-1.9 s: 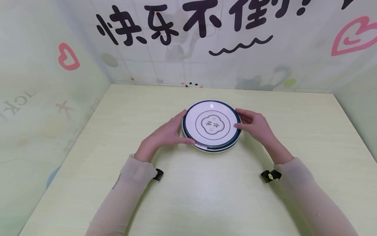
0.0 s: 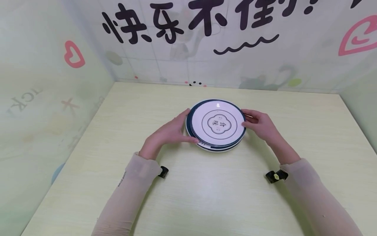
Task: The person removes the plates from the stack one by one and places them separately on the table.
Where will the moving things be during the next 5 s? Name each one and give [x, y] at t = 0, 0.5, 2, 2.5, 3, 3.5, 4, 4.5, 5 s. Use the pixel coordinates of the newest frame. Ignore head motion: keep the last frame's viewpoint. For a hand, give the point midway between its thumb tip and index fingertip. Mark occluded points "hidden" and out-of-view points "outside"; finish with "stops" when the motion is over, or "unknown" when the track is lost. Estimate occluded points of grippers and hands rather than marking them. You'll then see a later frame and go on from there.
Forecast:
white plate with flower emblem and thin dark rim: [219, 123] [220, 123] [227, 125] [228, 125] [229, 124] [233, 122] [237, 120] [243, 117] [248, 114]
right hand: [236, 117] [238, 117] [245, 118] [246, 119] [247, 118] [252, 117] [256, 115] [263, 114] [269, 113]

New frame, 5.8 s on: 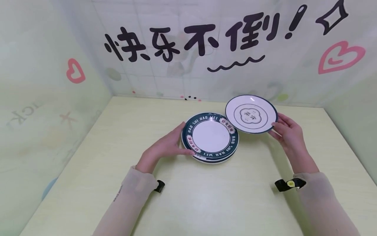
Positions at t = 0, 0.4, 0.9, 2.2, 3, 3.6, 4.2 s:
right hand: [268, 118] [269, 118] [266, 120] [265, 122] [269, 122] [270, 116] [259, 118]

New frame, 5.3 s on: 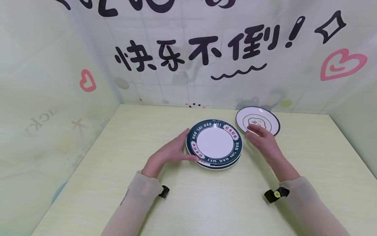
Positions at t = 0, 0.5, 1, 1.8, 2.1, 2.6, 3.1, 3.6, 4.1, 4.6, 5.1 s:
green-rimmed plate with HAO SHI HAO WEI lettering: [214, 142] [214, 142] [214, 142] [214, 142] [214, 142] [215, 142] [216, 141] [218, 141] [226, 142] [231, 142] [244, 134]
right hand: [243, 129] [236, 131] [233, 133] [232, 135] [232, 135] [232, 135] [233, 135] [235, 134] [242, 135] [249, 135] [263, 130]

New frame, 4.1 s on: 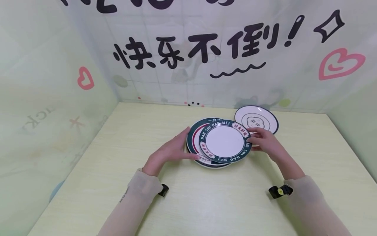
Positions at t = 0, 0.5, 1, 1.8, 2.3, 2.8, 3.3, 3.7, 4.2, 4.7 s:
green-rimmed plate with HAO SHI HAO WEI lettering: [225, 141] [230, 140] [243, 132] [258, 128] [266, 126] [275, 124] [283, 122] [287, 123] [293, 123] [299, 121]
right hand: [241, 134] [248, 133] [261, 129] [276, 128] [284, 129] [293, 129] [299, 129] [302, 131] [306, 133] [311, 131]

